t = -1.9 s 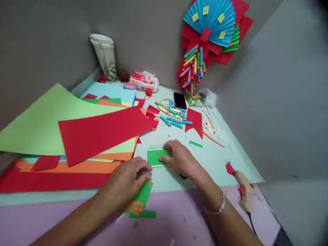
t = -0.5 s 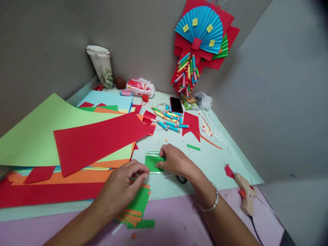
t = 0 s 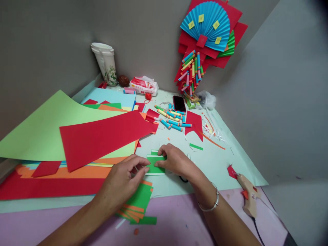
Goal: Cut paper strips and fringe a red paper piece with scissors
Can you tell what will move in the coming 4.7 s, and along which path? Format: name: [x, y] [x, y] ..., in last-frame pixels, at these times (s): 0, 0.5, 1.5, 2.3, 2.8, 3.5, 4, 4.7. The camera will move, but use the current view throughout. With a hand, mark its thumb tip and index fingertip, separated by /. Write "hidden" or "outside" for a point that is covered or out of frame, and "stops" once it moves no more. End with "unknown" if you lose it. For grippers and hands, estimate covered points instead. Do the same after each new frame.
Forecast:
green paper rectangle with taped edges: [155, 165] [154, 168] [145, 175] [148, 175] [148, 175] [149, 175] [148, 171] [145, 161]
left hand: [148, 166]/[150, 167] [146, 164]/[146, 158] [145, 165]/[145, 168] [145, 167]/[148, 170] [146, 166]/[148, 168] [145, 166]/[148, 169] [142, 161]/[143, 163] [137, 156]/[135, 158]
right hand: [157, 165]/[159, 157] [160, 162]/[158, 158] [151, 164]/[146, 167] [151, 164]/[146, 166] [151, 163]/[147, 165] [153, 163]/[147, 165] [160, 157]/[156, 159] [178, 157]/[176, 160]

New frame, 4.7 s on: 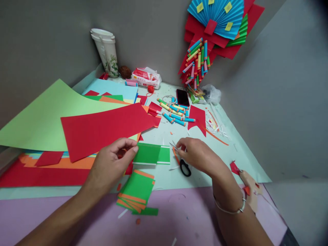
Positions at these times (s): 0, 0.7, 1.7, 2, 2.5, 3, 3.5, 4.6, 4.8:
short orange paper strip: [176, 154] [171, 142] [148, 145] [147, 146] [145, 147] [147, 145] stops
left hand: [139, 148]/[137, 150] [141, 146]/[139, 141] [143, 148]/[146, 142] [140, 147]/[143, 144] [142, 147]/[141, 147] [139, 146]/[143, 142] [141, 145]/[144, 141] [141, 146]/[143, 147] [141, 146]/[144, 147]
right hand: [181, 151]/[178, 154] [181, 133]/[179, 127] [163, 148]/[161, 149] [163, 148]/[162, 149] [163, 149]/[160, 151] [163, 149]/[159, 151] [163, 149]/[160, 151] [164, 147]/[161, 149] [164, 147]/[161, 148]

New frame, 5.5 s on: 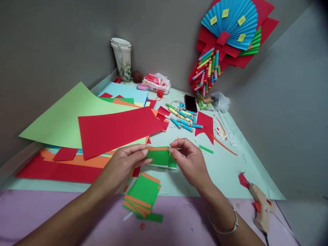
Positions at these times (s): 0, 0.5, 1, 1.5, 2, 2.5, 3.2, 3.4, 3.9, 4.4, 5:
green paper rectangle with taped edges: [158, 157] [158, 157] [158, 157] [158, 157] [165, 159] [162, 159] [157, 162] [155, 164] [149, 178] [150, 175] [152, 175]
short orange paper strip: [159, 148] [159, 148] [159, 148] [159, 149] [160, 155] [159, 153] [160, 155] [159, 155] [149, 162] [158, 159] [159, 158]
black-handled scissors: [185, 159] [185, 159] [185, 159] [185, 159] [185, 159] [185, 159] [185, 159] [185, 159] [185, 159] [189, 163] [191, 163]
left hand: [151, 150]/[153, 150] [153, 150]/[154, 150] [152, 150]/[153, 151] [153, 150]/[154, 152] [158, 157]/[163, 155] [155, 155]/[158, 151] [158, 155]/[157, 158] [157, 154]/[158, 157] [160, 163]/[156, 165] [158, 158]/[155, 161] [160, 158]/[156, 161]
right hand: [171, 149]/[171, 148] [172, 152]/[172, 149] [171, 150]/[171, 148] [172, 149]/[172, 147] [160, 159]/[161, 154] [168, 154]/[167, 156] [170, 156]/[168, 159] [172, 156]/[168, 158] [164, 163]/[162, 165] [192, 173]/[188, 165] [195, 172]/[194, 169]

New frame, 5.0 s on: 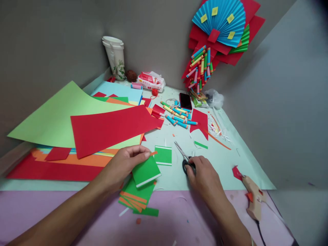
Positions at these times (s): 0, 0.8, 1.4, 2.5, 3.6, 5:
green paper rectangle with taped edges: [146, 171] [146, 169] [148, 173] [147, 174] [151, 166] [156, 171]
short orange paper strip: [152, 154] [150, 152] [152, 155] [153, 154] [149, 150] [152, 181]
black-handled scissors: [185, 159] [169, 177] [168, 176] [167, 177] [186, 156] [190, 156]
right hand: [190, 167]/[188, 165] [176, 190]/[167, 175] [174, 190]/[165, 175] [170, 188]/[161, 176] [187, 165]/[185, 157] [203, 127]/[205, 124]

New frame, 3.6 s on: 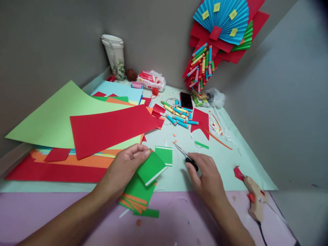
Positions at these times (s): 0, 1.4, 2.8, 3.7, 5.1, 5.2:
green paper rectangle with taped edges: [151, 167] [156, 172] [151, 167] [157, 165] stops
short orange paper strip: [149, 151] [152, 181] [148, 174] [156, 173] stops
black-handled scissors: [187, 156] [191, 157] [191, 157] [191, 154] [196, 156] [199, 156]
long orange paper strip: [220, 141] hidden [157, 173] [152, 164] [147, 148] [147, 146]
left hand: [153, 150]/[149, 154] [156, 159]/[153, 159] [160, 161]/[160, 159] [153, 155]/[154, 152] [144, 141]/[145, 138] [144, 141]/[146, 138]
right hand: [188, 166]/[186, 157] [204, 127]/[206, 124] [153, 170]/[149, 149] [197, 162]/[194, 152] [200, 156]/[193, 156] [198, 159]/[193, 154]

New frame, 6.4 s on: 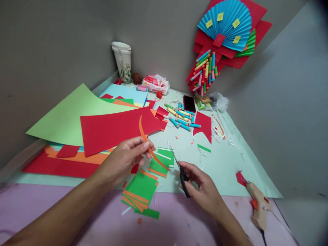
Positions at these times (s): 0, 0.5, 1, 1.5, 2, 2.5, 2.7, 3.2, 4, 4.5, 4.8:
black-handled scissors: [180, 170] [179, 171] [177, 173] [176, 173] [171, 176] stops
long orange paper strip: [148, 147] [148, 158] [143, 138] [143, 140] [141, 136] stops
left hand: [152, 144]/[153, 149] [148, 147]/[155, 149] [150, 141]/[156, 145] [146, 139]/[150, 141] [146, 138]/[150, 139] [147, 137]/[149, 138] [147, 138]/[150, 139] [147, 138]/[150, 139] [146, 138]/[148, 138] [146, 138]/[150, 139] [147, 138]/[151, 140]
right hand: [184, 184]/[177, 164] [182, 183]/[176, 164] [180, 186]/[172, 167] [183, 189]/[173, 168] [178, 191]/[169, 171] stops

